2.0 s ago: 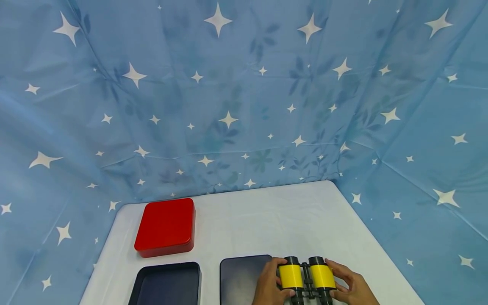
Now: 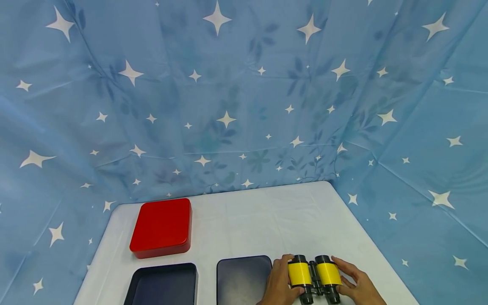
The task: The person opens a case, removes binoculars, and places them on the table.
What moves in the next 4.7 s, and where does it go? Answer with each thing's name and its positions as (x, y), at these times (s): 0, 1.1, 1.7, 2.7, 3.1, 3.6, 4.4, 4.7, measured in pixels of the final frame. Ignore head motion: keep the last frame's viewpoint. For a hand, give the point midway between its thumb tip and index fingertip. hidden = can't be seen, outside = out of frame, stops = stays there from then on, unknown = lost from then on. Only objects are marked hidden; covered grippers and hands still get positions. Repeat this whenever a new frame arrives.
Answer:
left hand: (304, 274) (284, 264) (260, 254) (223, 244) (213, 240) (198, 236) (174, 232) (164, 230)
right hand: (337, 273) (301, 248) (278, 240) (238, 237) (227, 235) (213, 230) (192, 227) (186, 224)

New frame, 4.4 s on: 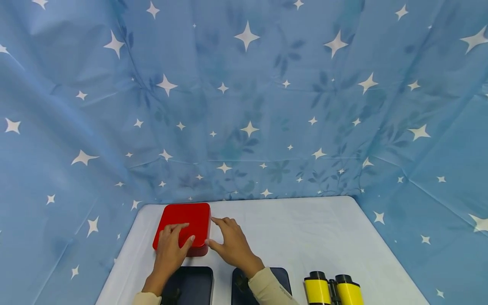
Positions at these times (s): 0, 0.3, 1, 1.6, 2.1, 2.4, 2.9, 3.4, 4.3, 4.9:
left hand: (194, 234) (185, 232) (175, 223) (172, 221) stops
right hand: (212, 231) (207, 227) (206, 218) (206, 220) stops

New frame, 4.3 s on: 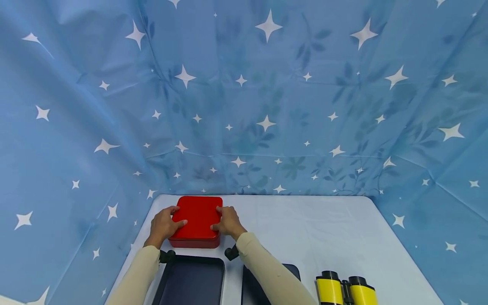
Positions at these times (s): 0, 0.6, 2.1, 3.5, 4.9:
red square lid: (197, 218) (197, 216) (213, 214) (232, 216) (255, 222)
left hand: (185, 215) (184, 214) (200, 211) (220, 213) (243, 218)
right hand: (218, 217) (218, 216) (235, 214) (255, 218) (278, 224)

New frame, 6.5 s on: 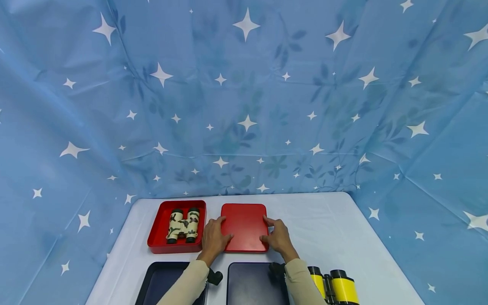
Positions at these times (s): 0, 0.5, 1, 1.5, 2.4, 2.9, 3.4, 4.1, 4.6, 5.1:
left hand: (232, 226) (233, 227) (234, 227) (234, 227) (232, 226) (232, 221) (227, 217) (214, 217) (205, 218) (196, 218)
right hand: (266, 228) (266, 229) (266, 231) (267, 232) (266, 230) (260, 224) (248, 218) (231, 213) (224, 213) (216, 214)

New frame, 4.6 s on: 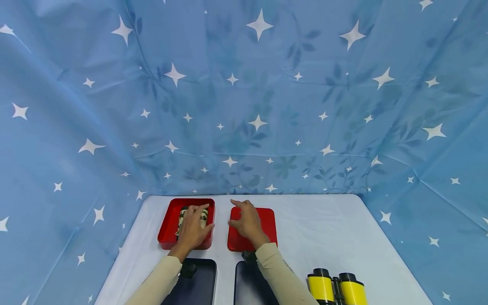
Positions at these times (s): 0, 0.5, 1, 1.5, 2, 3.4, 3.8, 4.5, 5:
left hand: (214, 216) (205, 216) (198, 216) (193, 217) (190, 217) (192, 221) (191, 224) stops
right hand: (233, 212) (224, 213) (218, 214) (210, 217) (205, 218) (199, 221) stops

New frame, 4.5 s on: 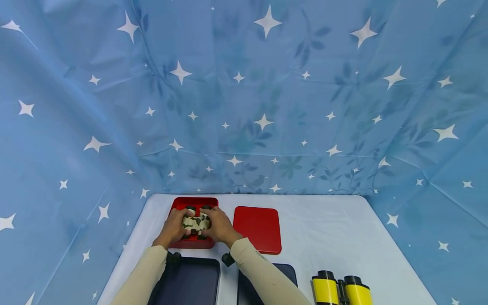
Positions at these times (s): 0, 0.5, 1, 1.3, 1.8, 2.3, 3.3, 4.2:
camouflage binoculars: (196, 223) (194, 222) (195, 219) (197, 217) (201, 215) (205, 213) (213, 209) (219, 206)
left hand: (195, 225) (192, 224) (193, 221) (195, 219) (199, 216) (203, 215) (212, 210) (218, 208)
right hand: (203, 222) (202, 222) (203, 221) (203, 218) (207, 215) (211, 214) (220, 209) (226, 207)

